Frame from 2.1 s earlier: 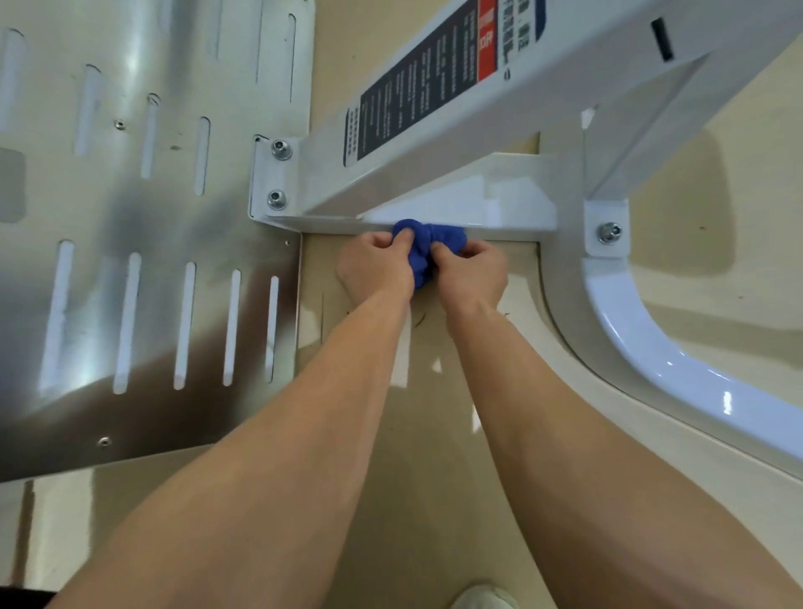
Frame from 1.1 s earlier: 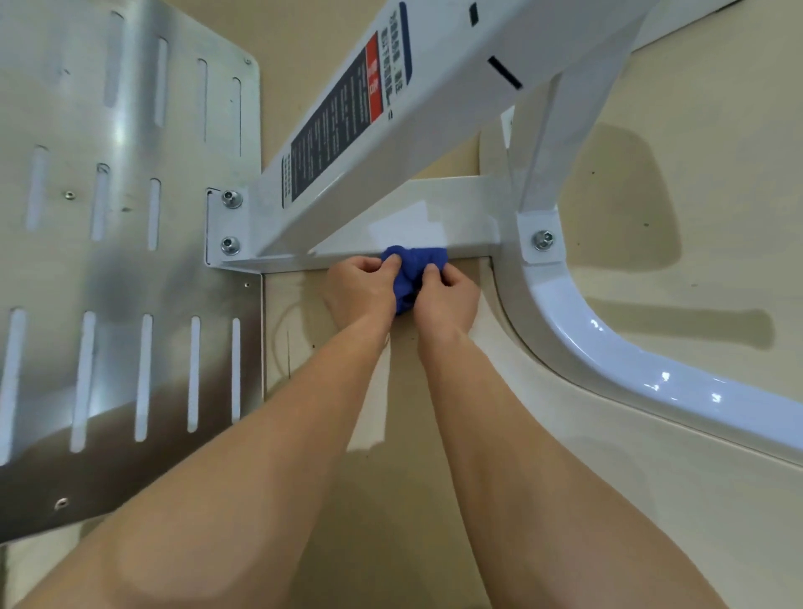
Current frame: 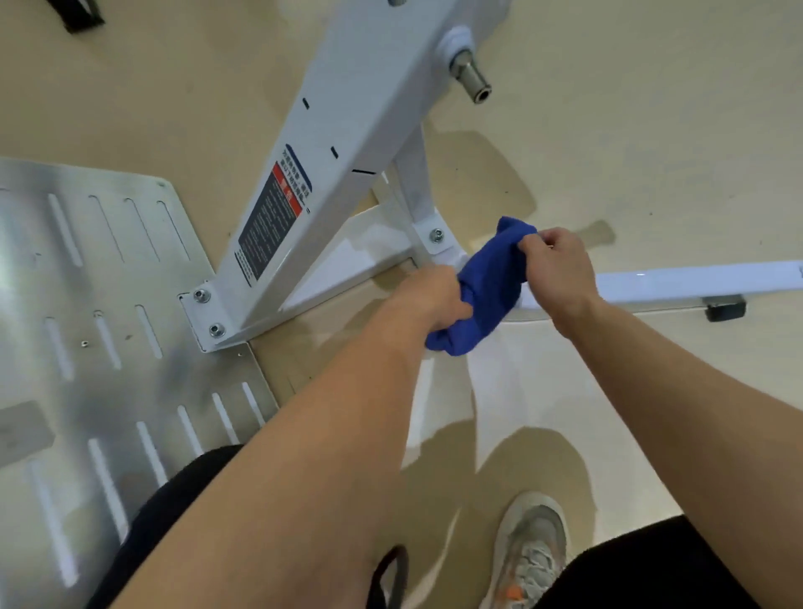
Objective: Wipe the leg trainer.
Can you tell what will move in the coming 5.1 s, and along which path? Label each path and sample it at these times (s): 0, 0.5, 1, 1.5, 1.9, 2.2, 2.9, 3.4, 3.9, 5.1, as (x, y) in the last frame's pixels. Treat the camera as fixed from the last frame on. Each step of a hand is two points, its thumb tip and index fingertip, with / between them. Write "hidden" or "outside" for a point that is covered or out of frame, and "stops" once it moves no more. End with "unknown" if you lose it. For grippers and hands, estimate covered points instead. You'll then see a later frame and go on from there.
blue cleaning cloth: (486, 289) (538, 313) (500, 288) (567, 296) (555, 294) (551, 293) (558, 294) (506, 287) (618, 289) (731, 284)
left hand: (462, 305)/(451, 309) (529, 301)/(522, 285) (499, 274)/(482, 232) (539, 311)/(526, 274) (510, 258)/(517, 231) (536, 289)/(522, 274) (542, 297)/(529, 275) (492, 292)/(486, 265) (604, 302)/(595, 265) (723, 294)/(722, 252)
right hand: (527, 242)/(522, 254) (554, 285)/(554, 275) (549, 277)/(550, 265) (618, 299)/(616, 274) (564, 297)/(568, 272) (565, 285)/(566, 279) (575, 285)/(581, 279) (514, 298)/(525, 272) (627, 297)/(637, 259) (747, 289)/(758, 255)

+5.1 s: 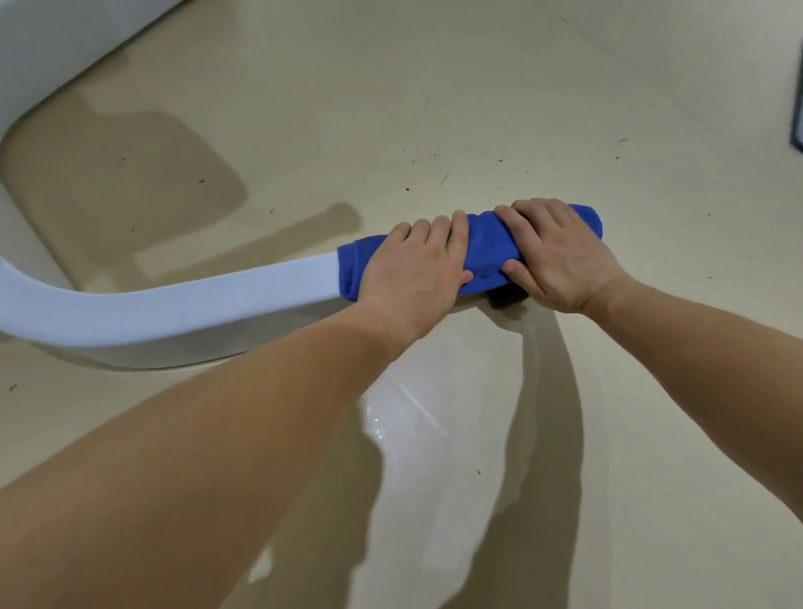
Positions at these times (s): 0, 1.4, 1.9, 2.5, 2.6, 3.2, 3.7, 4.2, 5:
blue cleaning cloth: (479, 251) (102, 321) (83, 315) (244, 312) (211, 317) (82, 325) (326, 286) (363, 283) (453, 267)
left hand: (465, 266)/(450, 209) (36, 316)/outside outside (220, 356)/(140, 347) (178, 374)/(121, 336) (18, 321)/(62, 257) (286, 273)/(310, 229) (323, 291)/(347, 239) (428, 273)/(448, 226)
right hand: (499, 254)/(508, 209) (108, 335)/(129, 280) (78, 315)/(78, 280) (289, 303)/(282, 257) (242, 317)/(239, 268) (74, 354)/(183, 356) (347, 292)/(403, 300) (369, 284)/(426, 290) (462, 273)/(508, 275)

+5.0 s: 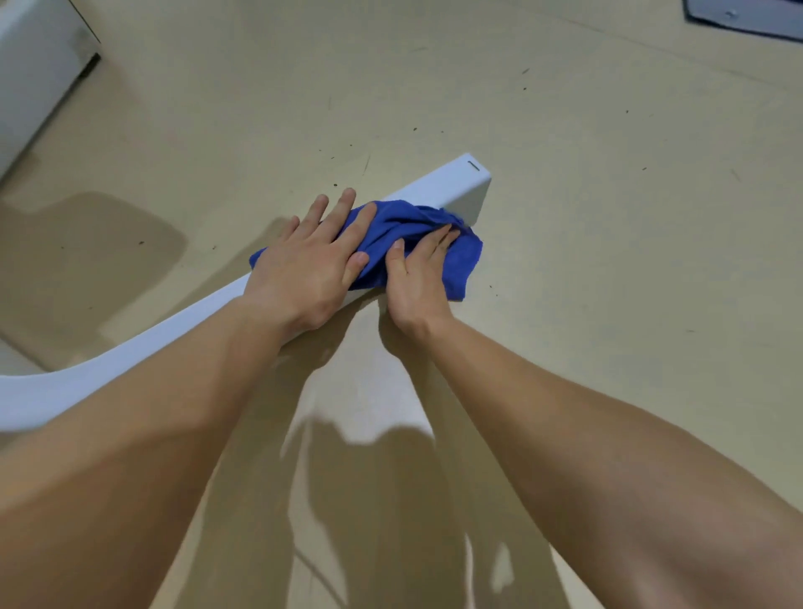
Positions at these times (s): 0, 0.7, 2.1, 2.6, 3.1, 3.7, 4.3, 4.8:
blue cleaning cloth: (386, 239) (398, 222) outside outside outside outside outside outside
left hand: (361, 250)/(366, 202) (364, 242)/(359, 197) outside outside outside outside outside outside
right hand: (398, 242)/(445, 230) (406, 223)/(442, 179) outside outside outside outside outside outside

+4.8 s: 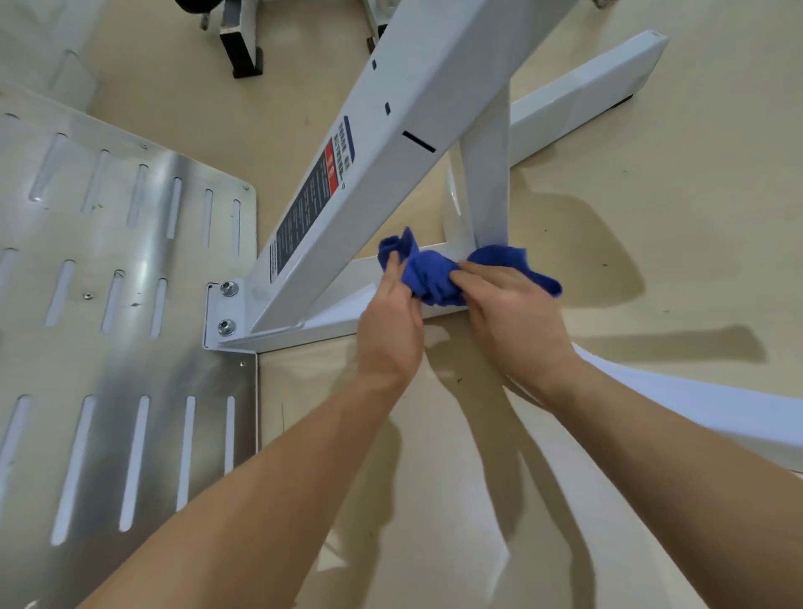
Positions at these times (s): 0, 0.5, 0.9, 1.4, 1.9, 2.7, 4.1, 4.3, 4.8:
blue cleaning cloth: (445, 274) (401, 290) (388, 384) hidden hidden hidden outside outside outside
left hand: (411, 290)/(405, 251) (361, 357)/(375, 329) (358, 412)/(349, 393) unknown
right hand: (476, 308)/(461, 284) (407, 316)/(392, 283) (419, 371)/(410, 376) unknown

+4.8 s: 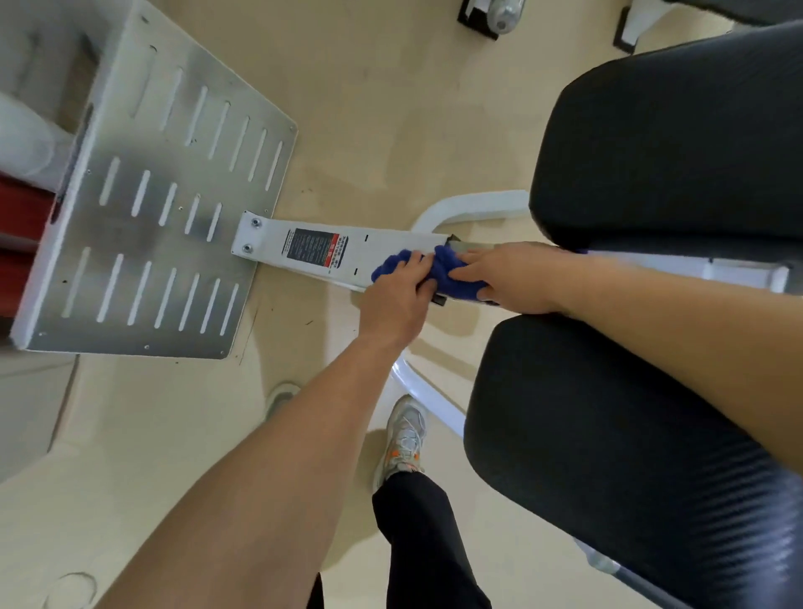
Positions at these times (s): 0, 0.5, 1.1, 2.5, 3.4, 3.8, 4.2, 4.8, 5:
blue cleaning cloth: (439, 270) (640, 291) (696, 300) (781, 302) outside outside hidden hidden outside
left hand: (427, 275)/(431, 259) (572, 283)/(571, 262) (695, 318)/(631, 277) outside/(759, 287) outside outside unknown
right hand: (474, 289)/(450, 273) (728, 326)/(661, 305) (781, 338)/(710, 308) outside/(749, 314) (802, 344)/(766, 341) outside unknown

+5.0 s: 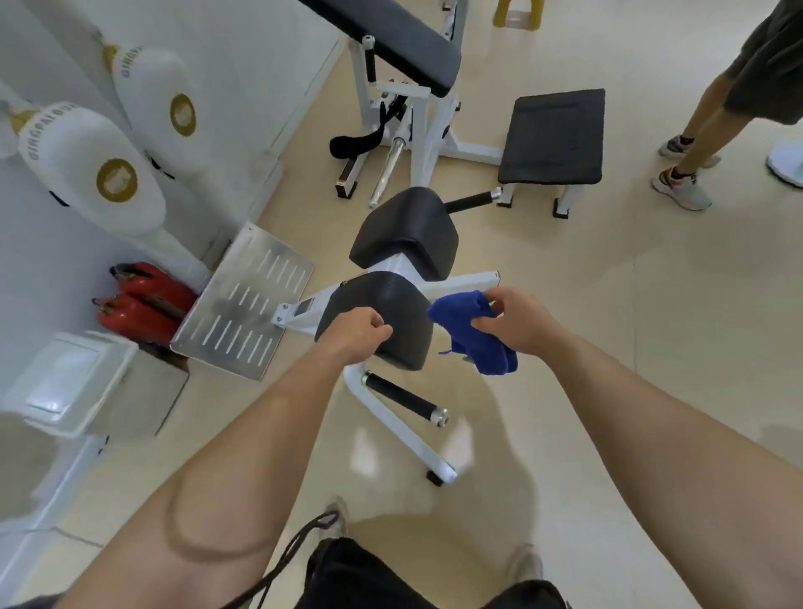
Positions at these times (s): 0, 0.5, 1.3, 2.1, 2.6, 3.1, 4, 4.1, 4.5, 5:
blue cleaning cloth: (474, 331) (508, 310) (422, 290) (418, 285) (480, 313) (548, 425) (443, 474) (444, 474) (430, 457) (437, 467)
left hand: (389, 324)/(385, 329) (417, 312)/(416, 314) (371, 281)/(374, 278) (381, 302)/(384, 297) (467, 326)/(458, 324) (536, 434)/(536, 435) (438, 497)/(436, 489) (442, 491)/(443, 487) (429, 463)/(429, 465) (440, 474)/(441, 475)
right hand: (478, 317)/(475, 309) (508, 298)/(504, 286) (426, 294)/(421, 289) (426, 290)/(421, 289) (481, 308)/(461, 297) (540, 429)/(530, 419) (461, 468)/(457, 468) (457, 478)/(457, 476) (435, 457)/(434, 459) (444, 467)/(445, 473)

